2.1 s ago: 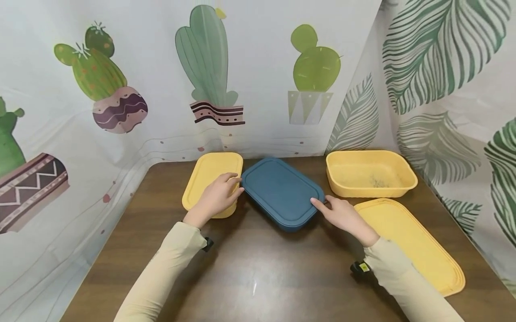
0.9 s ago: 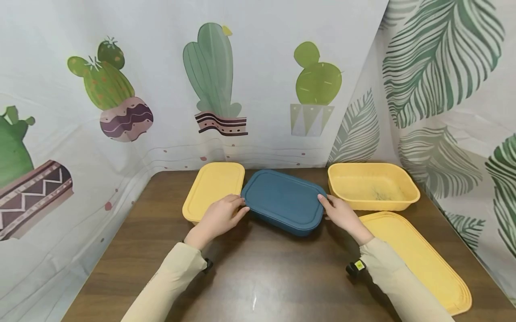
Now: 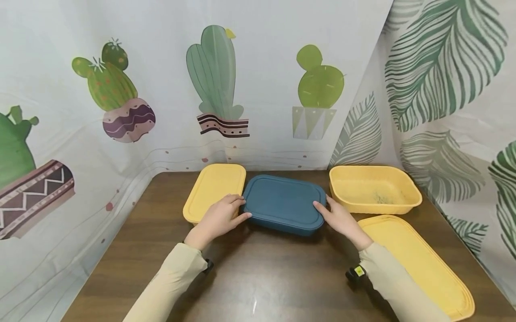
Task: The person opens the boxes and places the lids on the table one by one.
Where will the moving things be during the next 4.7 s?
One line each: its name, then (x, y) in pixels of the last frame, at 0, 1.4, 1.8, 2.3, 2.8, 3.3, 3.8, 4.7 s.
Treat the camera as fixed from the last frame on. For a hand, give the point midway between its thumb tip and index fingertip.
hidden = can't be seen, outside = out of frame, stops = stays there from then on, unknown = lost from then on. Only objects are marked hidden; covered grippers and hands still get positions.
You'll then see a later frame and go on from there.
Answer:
dark blue lid: (285, 201) (270, 191) (271, 191) (274, 189) (276, 189) (276, 189) (278, 186) (279, 183)
dark blue box: (284, 216) (269, 205) (270, 204) (274, 202) (276, 202) (276, 202) (278, 199) (278, 198)
left hand: (249, 210) (238, 209) (239, 208) (247, 201) (248, 197) (251, 201) (254, 199) (256, 197)
right hand: (322, 197) (306, 183) (307, 181) (310, 179) (312, 179) (312, 179) (314, 177) (295, 195)

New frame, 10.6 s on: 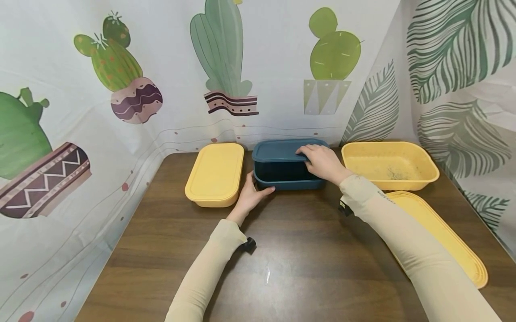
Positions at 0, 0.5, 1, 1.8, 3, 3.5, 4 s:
dark blue lid: (290, 150) (289, 148) (290, 142) (291, 134) (302, 168) (309, 191) (312, 205)
dark blue box: (290, 172) (290, 170) (292, 169) (294, 168) (294, 163) stops
right hand: (303, 157) (303, 153) (307, 145) (313, 135) (328, 161) (327, 177) (328, 187)

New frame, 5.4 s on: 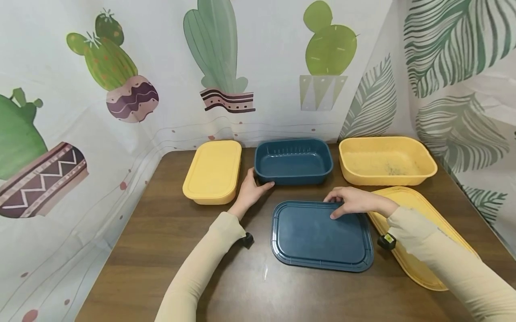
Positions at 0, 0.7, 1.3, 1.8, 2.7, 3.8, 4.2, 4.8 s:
left hand: (267, 175) (265, 174) (236, 157) (188, 159) (187, 179) (189, 187) (189, 187) (186, 184)
right hand: (329, 212) (328, 211) (294, 182) (260, 173) (232, 177) (237, 176) stops

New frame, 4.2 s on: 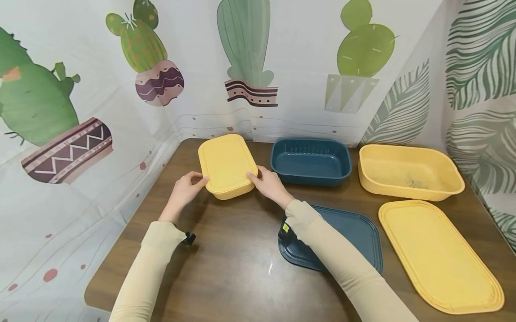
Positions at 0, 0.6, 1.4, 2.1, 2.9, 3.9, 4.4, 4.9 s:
small yellow box: (231, 193) (233, 193) (230, 189) (228, 187) (229, 181) (234, 178) stops
left hand: (206, 177) (203, 172) (204, 171) (209, 173) (216, 170) (231, 172) (236, 170) (236, 171)

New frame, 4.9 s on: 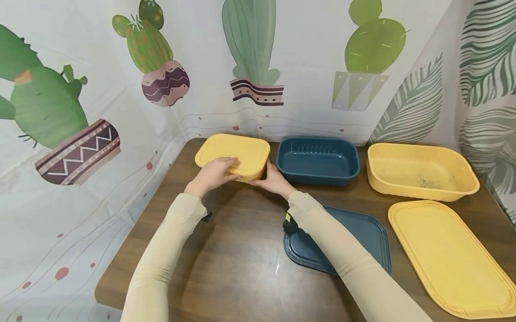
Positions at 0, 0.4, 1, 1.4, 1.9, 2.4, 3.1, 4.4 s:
small yellow lid: (233, 154) (232, 154) (231, 151) (230, 150) (229, 146) (228, 135) (190, 129) (180, 182)
small yellow box: (243, 177) (243, 177) (239, 174) (239, 172) (236, 168) (235, 163) (231, 159) (236, 154)
left hand: (241, 171) (241, 171) (239, 166) (237, 163) (236, 156) (228, 143) (177, 143) (161, 183)

